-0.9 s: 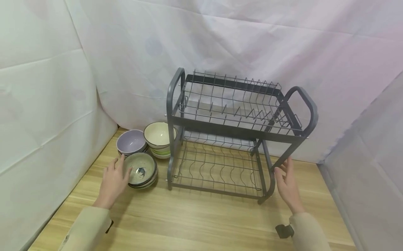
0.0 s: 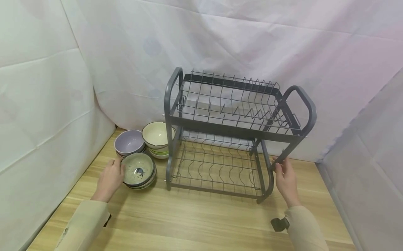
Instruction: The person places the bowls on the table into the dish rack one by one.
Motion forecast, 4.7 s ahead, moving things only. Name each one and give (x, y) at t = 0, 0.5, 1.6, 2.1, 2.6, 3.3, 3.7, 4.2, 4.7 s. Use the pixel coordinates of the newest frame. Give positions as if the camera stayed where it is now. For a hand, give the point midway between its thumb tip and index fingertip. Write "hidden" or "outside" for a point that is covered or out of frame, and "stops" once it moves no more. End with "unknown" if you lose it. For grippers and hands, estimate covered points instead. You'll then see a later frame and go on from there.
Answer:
gray-green bowl with blue pattern: (137, 169) (137, 169) (137, 169) (137, 170) (137, 169) (137, 168) (138, 169) (141, 175) (145, 187)
left hand: (119, 162) (120, 163) (119, 165) (119, 163) (119, 165) (119, 164) (120, 163) (124, 166) (129, 179)

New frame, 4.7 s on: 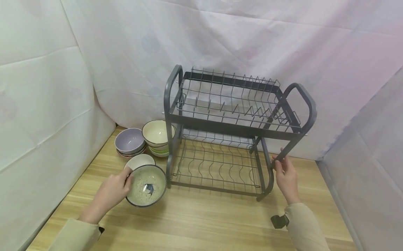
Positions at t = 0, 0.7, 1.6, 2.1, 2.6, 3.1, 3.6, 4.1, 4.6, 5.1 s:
gray-green bowl with blue pattern: (145, 185) (164, 199) (183, 203) (189, 202) (194, 203) (196, 204) (198, 203) (197, 200) (200, 188) (202, 170)
left hand: (129, 178) (151, 188) (171, 190) (177, 188) (183, 190) (186, 190) (188, 190) (189, 185) (170, 167) (168, 165)
right hand: (281, 154) (282, 155) (282, 155) (271, 162) (209, 216) (200, 228) (201, 225) (202, 223) (202, 206) (211, 175)

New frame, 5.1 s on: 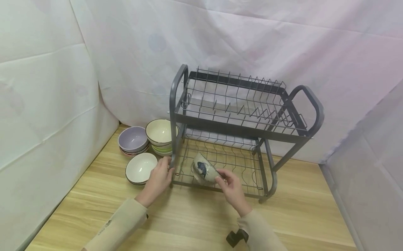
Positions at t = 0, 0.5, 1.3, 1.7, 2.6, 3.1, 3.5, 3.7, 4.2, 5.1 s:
gray-green bowl with blue pattern: (205, 170) (206, 153) (202, 142) (202, 141) (196, 137) stops
right hand: (214, 176) (217, 156) (213, 145) (212, 144) (205, 141) (203, 139) (203, 140) (203, 141) (202, 141) (219, 151)

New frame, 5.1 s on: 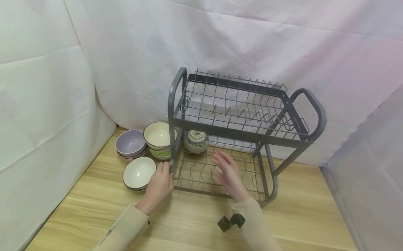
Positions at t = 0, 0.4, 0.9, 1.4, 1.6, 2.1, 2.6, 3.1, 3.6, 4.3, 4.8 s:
left hand: (170, 172) (170, 172) (170, 172) (169, 172) (170, 171) (168, 169) (136, 164) (126, 171) (123, 174) (123, 166) (125, 164)
right hand: (219, 155) (243, 168) (294, 171) (295, 160) (293, 157) stops

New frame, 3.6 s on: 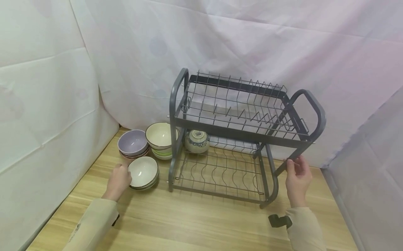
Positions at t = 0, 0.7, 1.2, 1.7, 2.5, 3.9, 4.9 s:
white bowl with dark rim: (143, 172) (143, 172) (143, 173) (145, 178) (161, 201) (193, 208) (212, 184)
left hand: (125, 173) (125, 165) (127, 164) (133, 164) (155, 183) (191, 187) (175, 164)
right hand: (292, 157) (292, 157) (292, 157) (291, 157) (297, 162) (197, 233) (220, 196)

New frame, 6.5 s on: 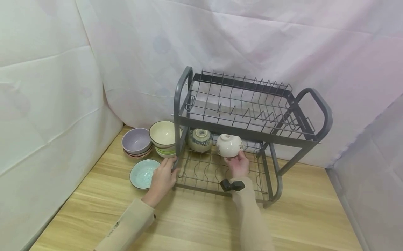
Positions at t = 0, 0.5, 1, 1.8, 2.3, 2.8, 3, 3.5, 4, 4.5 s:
right hand: (240, 149) (237, 153) (237, 149) (235, 147) (235, 148) (234, 149) (235, 149) (244, 150) (280, 161) (305, 157)

